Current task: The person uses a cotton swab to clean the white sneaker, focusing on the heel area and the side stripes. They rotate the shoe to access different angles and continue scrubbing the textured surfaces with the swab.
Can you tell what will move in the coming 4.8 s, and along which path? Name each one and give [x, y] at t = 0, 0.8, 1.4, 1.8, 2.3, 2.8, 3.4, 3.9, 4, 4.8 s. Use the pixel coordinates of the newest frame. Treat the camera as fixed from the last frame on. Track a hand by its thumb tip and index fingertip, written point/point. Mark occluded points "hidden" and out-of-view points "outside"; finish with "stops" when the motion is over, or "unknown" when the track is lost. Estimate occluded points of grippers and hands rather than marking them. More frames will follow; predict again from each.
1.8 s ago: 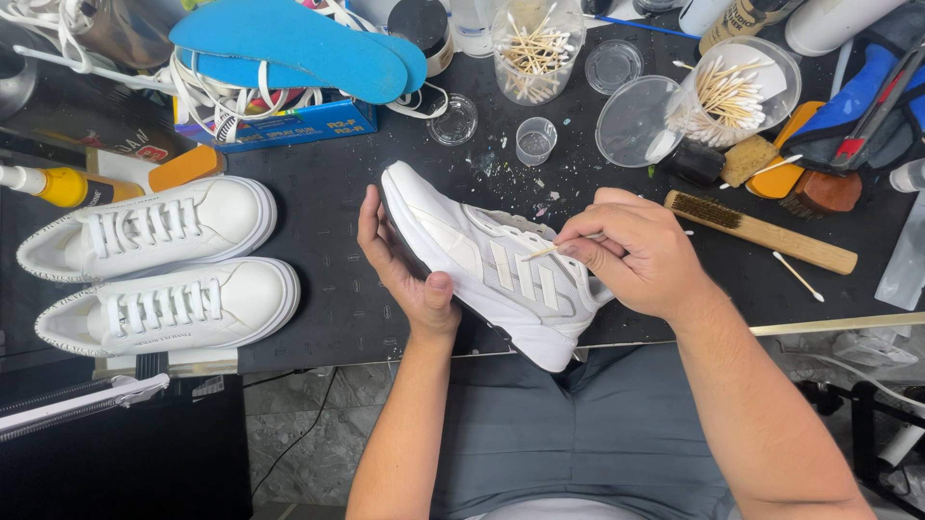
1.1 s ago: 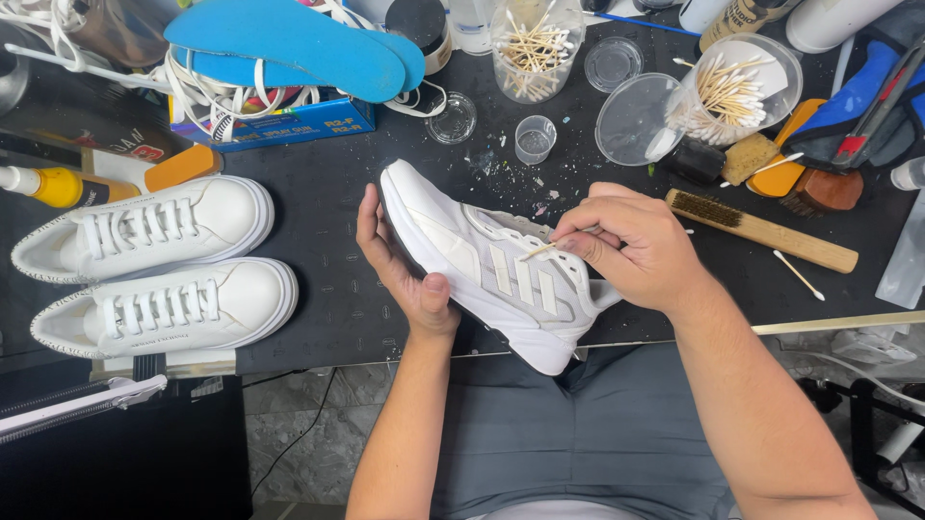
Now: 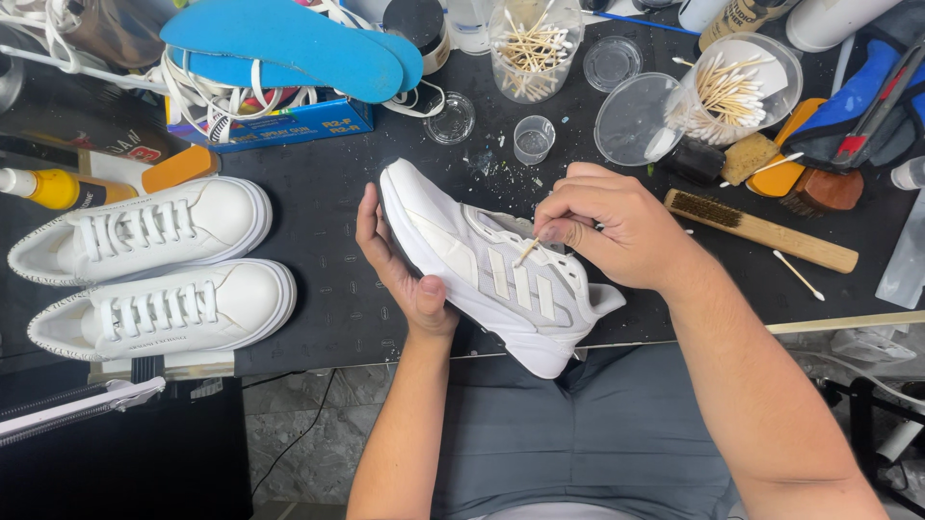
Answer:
white sneaker with three side stripes: [488, 273] [488, 273] [485, 275] [480, 273] [469, 289] [470, 282] stops
wooden cotton swab: [535, 244] [538, 241] [568, 203] [565, 129] [559, 22] stops
wooden cotton swab: hidden hidden hidden [650, 218] [642, 216] [623, 176] [530, 143] [547, 225] [540, 234] [499, 239]
left hand: [435, 282]/[369, 190] [436, 282]/[369, 191] [425, 277]/[364, 191] [405, 268]/[364, 190] [400, 317]/[339, 224] [408, 297]/[346, 224] [408, 290]/[349, 216] stops
right hand: [543, 235]/[545, 231] [548, 236]/[551, 231] [575, 201]/[578, 198] [585, 82]/[596, 66] [651, 229]/[645, 217] [629, 182]/[626, 169] [541, 141]/[533, 133] [581, 228]/[555, 216] [565, 231]/[550, 228] [532, 229]/[505, 229]

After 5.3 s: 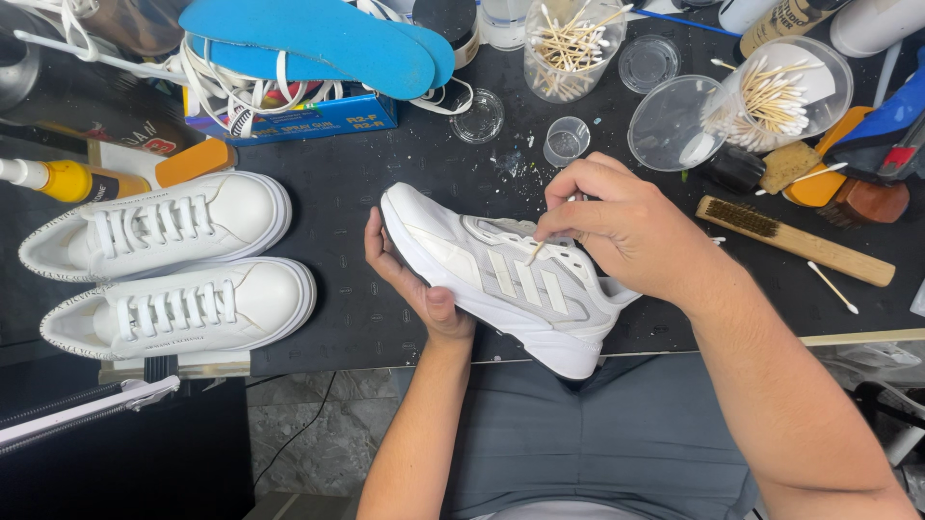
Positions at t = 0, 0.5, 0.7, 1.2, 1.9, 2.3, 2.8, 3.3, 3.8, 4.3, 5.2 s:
wooden cotton swab: [541, 246] [537, 242] [543, 242] [561, 252] [554, 275] [546, 269] [550, 265] [554, 272] [550, 276] [610, 154] [573, 222]
right hand: [566, 232]/[542, 234] [562, 234]/[538, 231] [564, 234]/[541, 232] [585, 252]/[565, 244] [574, 288]/[555, 268] [568, 279]/[557, 260] [573, 272]/[563, 258] [580, 280]/[557, 266] [573, 285]/[554, 270] [609, 152]/[617, 150] [587, 226]/[577, 203]

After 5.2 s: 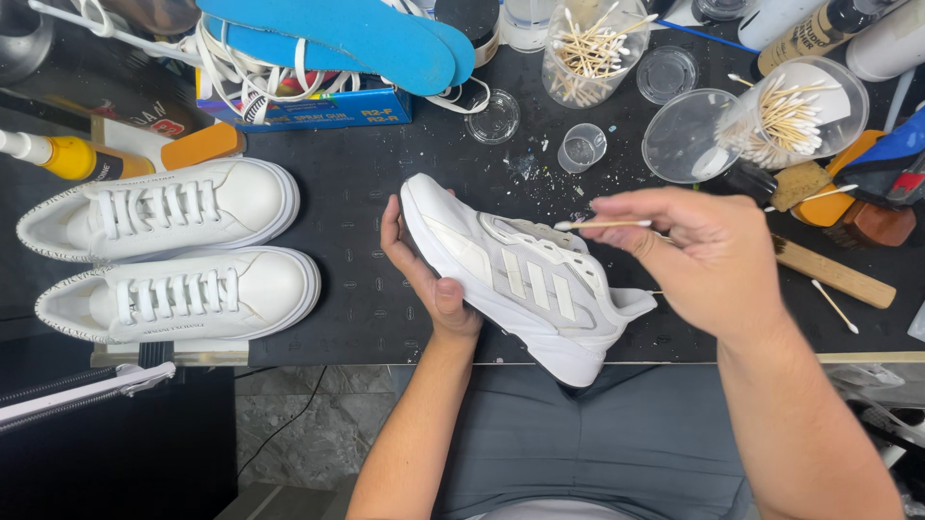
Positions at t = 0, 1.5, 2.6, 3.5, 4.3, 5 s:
wooden cotton swab: [603, 224] [541, 256] [546, 268] [542, 260] [546, 282] [549, 267]
right hand: [611, 229]/[602, 206] [563, 259]/[546, 251] [567, 278]/[549, 265] [566, 274]/[549, 261] [567, 284]/[549, 277] [571, 279]/[557, 266]

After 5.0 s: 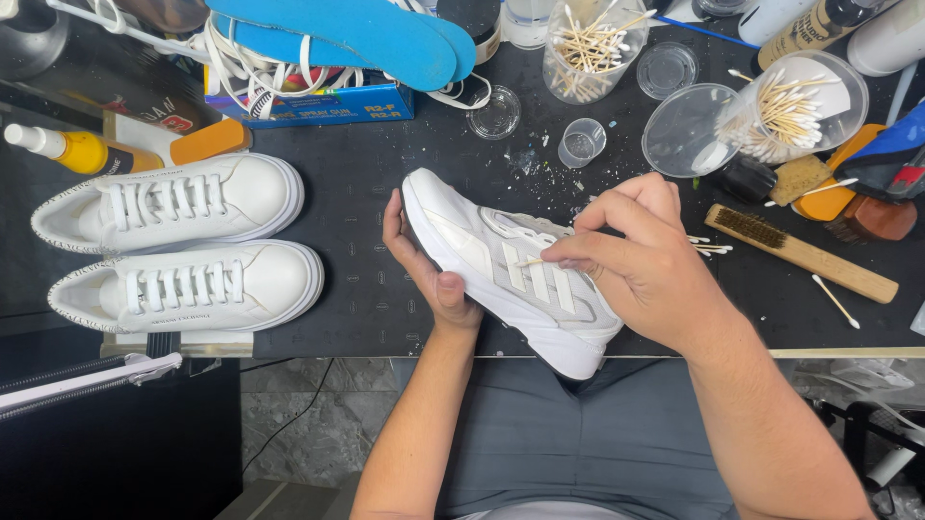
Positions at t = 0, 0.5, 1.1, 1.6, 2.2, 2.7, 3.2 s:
wooden cotton swab: [543, 260] [544, 277] [546, 262] [548, 273] [541, 242] [544, 257] [530, 246]
right hand: [565, 272]/[551, 259] [576, 276]/[548, 274] [564, 272]/[553, 259] [570, 279]/[556, 269] [570, 247]/[549, 243] [562, 261]/[550, 254] [550, 246]/[535, 243]

